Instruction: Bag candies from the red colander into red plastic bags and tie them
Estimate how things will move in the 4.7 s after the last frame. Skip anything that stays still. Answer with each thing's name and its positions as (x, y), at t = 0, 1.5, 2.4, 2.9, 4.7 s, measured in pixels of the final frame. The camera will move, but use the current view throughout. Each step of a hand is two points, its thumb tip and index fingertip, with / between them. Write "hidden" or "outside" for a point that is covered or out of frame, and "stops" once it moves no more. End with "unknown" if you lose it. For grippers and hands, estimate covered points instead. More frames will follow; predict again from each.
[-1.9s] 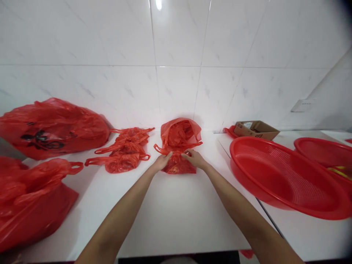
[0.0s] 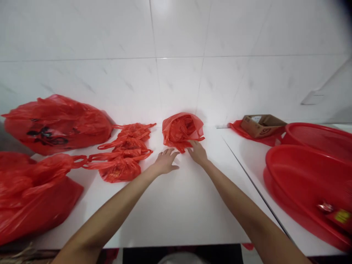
small red plastic bag: hidden (202, 180) (186, 161) (190, 172) (200, 205)
left hand: (177, 168)/(180, 154) (181, 155)/(180, 148) (155, 147)/(158, 138) (179, 163)/(183, 163) (171, 194)/(170, 174)
right hand: (188, 148)/(188, 141) (237, 154)/(237, 155) unknown

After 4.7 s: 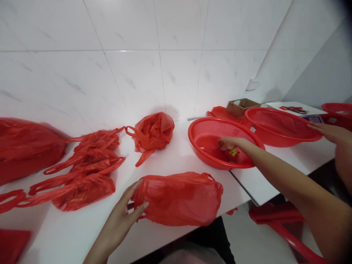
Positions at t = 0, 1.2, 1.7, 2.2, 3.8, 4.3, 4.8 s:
left hand: (148, 199)/(145, 179) (148, 206)/(143, 182) (142, 215)/(132, 193) (142, 216)/(130, 194) (143, 210)/(146, 213) (143, 210)/(146, 215) (144, 211)/(146, 216)

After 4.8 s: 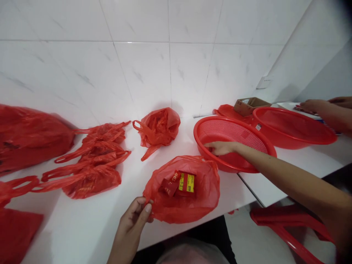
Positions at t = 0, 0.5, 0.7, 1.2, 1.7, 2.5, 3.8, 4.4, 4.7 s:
small red plastic bag: (183, 190) (181, 189) (178, 190) (181, 192) (171, 192) (148, 178) (168, 176) (170, 171) (169, 170)
red and yellow candy packet: (186, 183) (186, 183) (186, 183) (186, 183) (184, 176) hidden hidden hidden hidden
left hand: (151, 203)/(152, 209) (143, 204)/(147, 194) (137, 207)/(141, 200) (143, 210)/(145, 203) (112, 185)/(114, 184) (101, 134)/(106, 133) (169, 156)/(172, 158) (151, 156)/(153, 165) (138, 169)/(143, 177)
right hand: (213, 153)/(206, 149) (191, 153)/(190, 145) (218, 166)/(212, 157) (215, 155)/(210, 144) (214, 145)/(216, 146) (197, 132)/(192, 128) (172, 134)/(165, 135) (181, 144)/(185, 153) (186, 146)/(185, 153)

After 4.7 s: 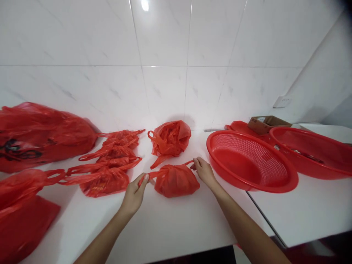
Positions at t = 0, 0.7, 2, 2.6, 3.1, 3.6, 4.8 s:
small red plastic bag: (176, 181) (176, 183) (174, 187) (174, 201) (120, 219) (104, 201) hidden
left hand: (147, 176)/(151, 185) (166, 168)/(162, 168) (143, 182)/(144, 182) (167, 190)/(171, 187) (114, 216)/(116, 213) (90, 195)/(102, 190) unknown
right hand: (195, 159)/(193, 166) (187, 165)/(189, 168) (192, 165)/(192, 169) (193, 165)/(194, 163) (192, 167)/(193, 166) (192, 168)/(193, 167) outside

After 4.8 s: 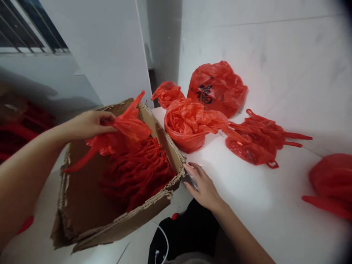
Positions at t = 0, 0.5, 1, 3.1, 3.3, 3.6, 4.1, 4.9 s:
small filled red plastic bag: (125, 136) (129, 145) hidden hidden hidden hidden hidden hidden
small red plastic bag: (120, 137) (125, 145) hidden hidden hidden hidden hidden hidden
small filled red plastic bag: (249, 149) (249, 149) (249, 149) (142, 131) (139, 130) hidden hidden hidden
small filled red plastic bag: (259, 137) (259, 137) (259, 137) (259, 137) (259, 137) (259, 137) (262, 141) (150, 126)
left hand: (118, 128)/(114, 124) (129, 137)/(128, 136) unknown
right hand: (188, 181)/(184, 165) (190, 180)/(184, 166) (191, 179)/(183, 165) (191, 179)/(184, 166) (191, 179)/(184, 165) (190, 179)/(183, 164) (187, 180)/(183, 172) (191, 180)/(185, 164)

